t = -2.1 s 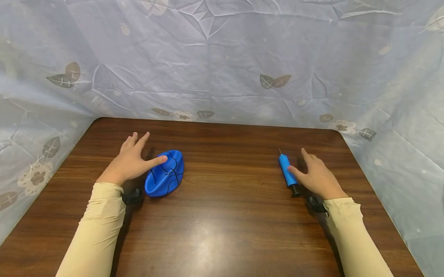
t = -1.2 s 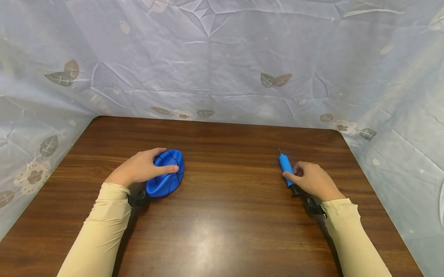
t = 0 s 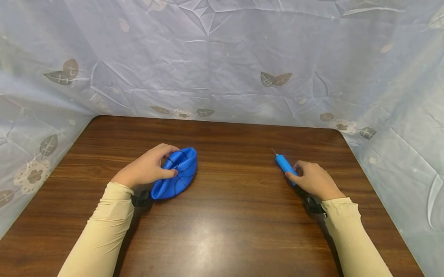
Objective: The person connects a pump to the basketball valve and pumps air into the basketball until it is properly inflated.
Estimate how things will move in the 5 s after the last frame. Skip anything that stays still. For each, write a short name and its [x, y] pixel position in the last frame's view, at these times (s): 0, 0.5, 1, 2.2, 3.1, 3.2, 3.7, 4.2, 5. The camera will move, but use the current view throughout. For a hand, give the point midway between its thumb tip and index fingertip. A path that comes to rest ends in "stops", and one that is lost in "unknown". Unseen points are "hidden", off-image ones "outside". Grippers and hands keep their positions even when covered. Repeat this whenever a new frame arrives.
deflated blue basketball: [176, 174] [176, 171] [181, 168] [188, 160] [196, 157] [196, 157] [198, 158] stops
blue hand pump with black plunger: [287, 169] [286, 169] [285, 169] [285, 168] [285, 168] [285, 168] [286, 168] [285, 161] [279, 157]
left hand: [179, 163] [180, 157] [181, 161] [193, 162] [201, 153] [202, 153] [203, 153] [205, 154] [203, 158]
right hand: [288, 174] [288, 174] [287, 174] [286, 173] [287, 173] [287, 173] [290, 172] [291, 164] [289, 159]

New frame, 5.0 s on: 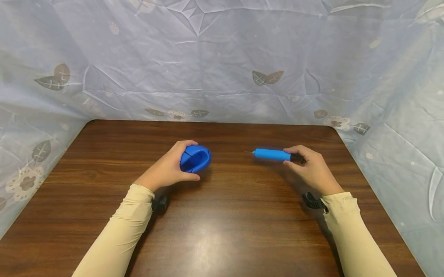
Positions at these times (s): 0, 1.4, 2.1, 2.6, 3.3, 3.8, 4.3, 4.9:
deflated blue basketball: [195, 159] [190, 145] [192, 147] [194, 149] [195, 152] [195, 154] [195, 156] [196, 157]
blue hand pump with black plunger: [273, 155] [253, 145] [250, 147] [248, 149] [248, 151] stops
left hand: [198, 159] [191, 143] [193, 145] [194, 148] [195, 150] [197, 151] stops
right hand: [283, 157] [265, 148] [263, 152] [261, 152] stops

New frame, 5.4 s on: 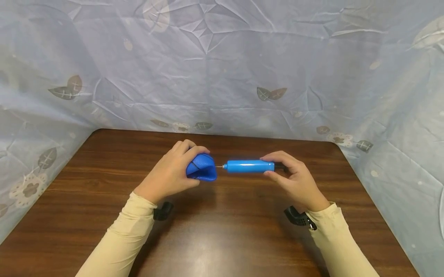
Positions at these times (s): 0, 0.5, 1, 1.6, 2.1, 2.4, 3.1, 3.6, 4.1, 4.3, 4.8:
deflated blue basketball: [201, 167] [202, 168] [203, 170] [204, 171] [205, 172] [206, 174] [210, 181] [209, 180] stops
blue hand pump with black plunger: [251, 166] [248, 168] [247, 169] [244, 171] [242, 172] [239, 174] [236, 177] stops
left hand: [204, 165] [205, 166] [206, 167] [208, 168] [209, 168] [214, 171] [217, 178] [216, 178] [215, 179] [215, 178] [212, 177]
right hand: [263, 167] [259, 169] [257, 171] [254, 172] [252, 173] [249, 174] [243, 177] [245, 177] [247, 176] stops

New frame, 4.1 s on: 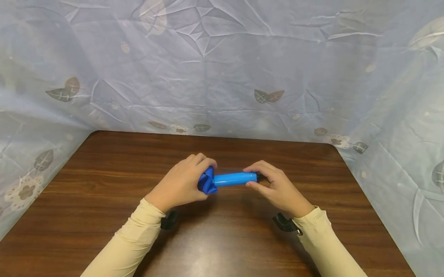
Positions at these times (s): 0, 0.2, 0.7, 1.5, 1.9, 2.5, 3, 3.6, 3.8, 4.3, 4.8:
deflated blue basketball: [206, 181] [206, 181] [205, 180] [199, 178] [204, 160] [217, 149] [219, 148] [210, 149] stops
blue hand pump with black plunger: [235, 179] [235, 179] [237, 180] [240, 173] [243, 175] [241, 180] [242, 179] [239, 179] [238, 180] [231, 183] [230, 185]
left hand: [213, 180] [212, 180] [209, 179] [202, 171] [212, 158] [224, 152] [226, 162] [234, 179] [234, 178] [230, 180] [230, 182]
right hand: [244, 178] [244, 178] [246, 180] [247, 176] [245, 181] [241, 191] [242, 188] [238, 190] [237, 191] [235, 200] [235, 212]

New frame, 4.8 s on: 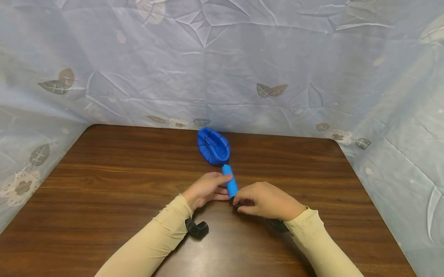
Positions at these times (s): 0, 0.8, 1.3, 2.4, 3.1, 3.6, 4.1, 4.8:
right hand: [236, 209] [244, 215] [245, 221] [242, 208] [243, 216] [242, 206] [244, 210] [249, 209]

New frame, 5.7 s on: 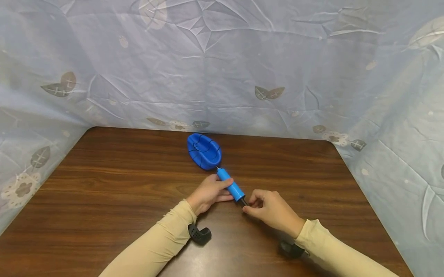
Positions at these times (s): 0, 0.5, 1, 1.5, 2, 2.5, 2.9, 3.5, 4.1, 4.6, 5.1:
right hand: [245, 208] [250, 215] [244, 208] [245, 211] [252, 222] [244, 209] [241, 209] [247, 218] [252, 227] [245, 210] [241, 209]

